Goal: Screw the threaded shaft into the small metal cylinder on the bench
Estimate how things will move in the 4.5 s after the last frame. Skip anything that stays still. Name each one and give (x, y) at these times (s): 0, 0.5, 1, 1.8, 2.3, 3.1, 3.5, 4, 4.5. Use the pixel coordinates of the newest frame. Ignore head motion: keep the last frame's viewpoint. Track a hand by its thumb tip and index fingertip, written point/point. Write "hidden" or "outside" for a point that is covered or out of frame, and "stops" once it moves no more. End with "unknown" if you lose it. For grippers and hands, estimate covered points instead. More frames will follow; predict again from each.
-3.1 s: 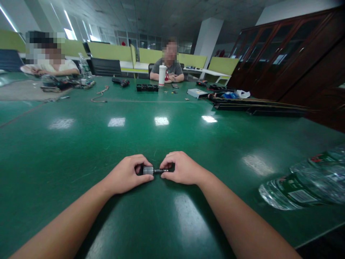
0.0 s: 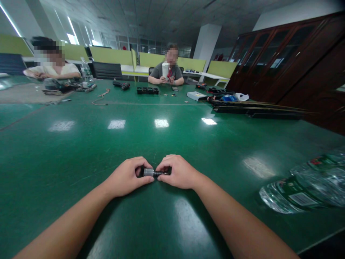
black coil spring: (162, 173) (165, 172) (169, 171) (175, 169) (161, 173) (161, 173) (162, 173) (163, 173) (167, 172)
right hand: (160, 178)/(156, 174) (161, 179)/(159, 175) (165, 177)/(163, 174) (171, 175)/(169, 172) (158, 178)/(155, 174) (159, 178)/(154, 174) (160, 179)/(156, 175) (160, 179)/(159, 175) (162, 178)/(161, 175)

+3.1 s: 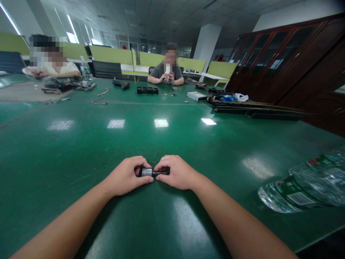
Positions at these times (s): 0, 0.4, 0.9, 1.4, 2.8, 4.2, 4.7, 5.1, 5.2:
black coil spring: (160, 173) (161, 172) (162, 172) (166, 172) (160, 171) (163, 172) (169, 170) (175, 168) (168, 169)
right hand: (158, 177)/(153, 173) (159, 178)/(155, 174) (159, 178)/(158, 174) (161, 177)/(159, 174) (156, 177)/(153, 173) (160, 177)/(157, 174) (166, 176)/(164, 173) (170, 174)/(168, 171) (161, 176)/(160, 172)

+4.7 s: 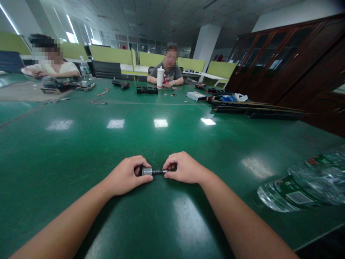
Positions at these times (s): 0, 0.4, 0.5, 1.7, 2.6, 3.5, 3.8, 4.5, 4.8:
black coil spring: (169, 170) (175, 168) (168, 168) (160, 172) (166, 171) (166, 169) (161, 170) stops
right hand: (166, 176)/(164, 172) (170, 174)/(168, 170) (161, 176)/(160, 171) (157, 175)/(153, 172) (161, 177)/(160, 173) (162, 176)/(159, 170) (157, 176)/(154, 172) (157, 177)/(154, 173) (160, 175)/(155, 173)

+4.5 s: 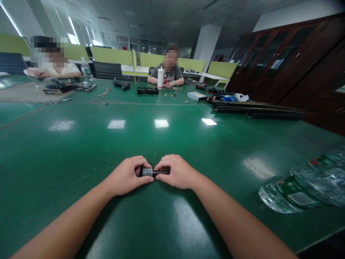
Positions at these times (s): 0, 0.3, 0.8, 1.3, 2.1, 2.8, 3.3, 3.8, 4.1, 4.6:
black coil spring: (161, 172) (162, 171) (166, 171) (170, 170) (160, 171) (160, 171) (160, 172) (162, 172) (165, 172) (167, 171)
right hand: (158, 177)/(154, 173) (160, 176)/(156, 173) (163, 176)/(159, 173) (166, 176)/(162, 174) (156, 177)/(153, 172) (155, 177)/(152, 172) (157, 177)/(153, 173) (160, 177)/(156, 174) (162, 176)/(158, 173) (164, 176)/(161, 174)

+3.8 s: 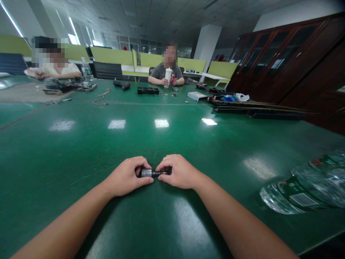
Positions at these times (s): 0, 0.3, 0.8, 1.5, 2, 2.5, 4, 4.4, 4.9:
black coil spring: (163, 173) (166, 172) (168, 171) (173, 169) (165, 170) (161, 172) (166, 172) (169, 171) (174, 168)
right hand: (161, 177)/(156, 174) (162, 176)/(158, 174) (165, 177)/(161, 174) (170, 174)/(166, 171) (160, 176)/(157, 170) (156, 178)/(152, 173) (163, 178)/(160, 174) (164, 177)/(162, 174) (171, 174)/(169, 170)

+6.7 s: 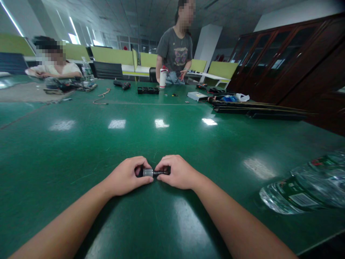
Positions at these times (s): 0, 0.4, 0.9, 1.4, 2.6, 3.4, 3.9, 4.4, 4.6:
black coil spring: (161, 172) (162, 173) (164, 172) (167, 172) (174, 168) (162, 172) stops
right hand: (160, 177)/(155, 175) (161, 177)/(156, 175) (162, 178)/(159, 175) (163, 178)/(161, 174) (170, 175)/(168, 172) (159, 178)/(155, 174) stops

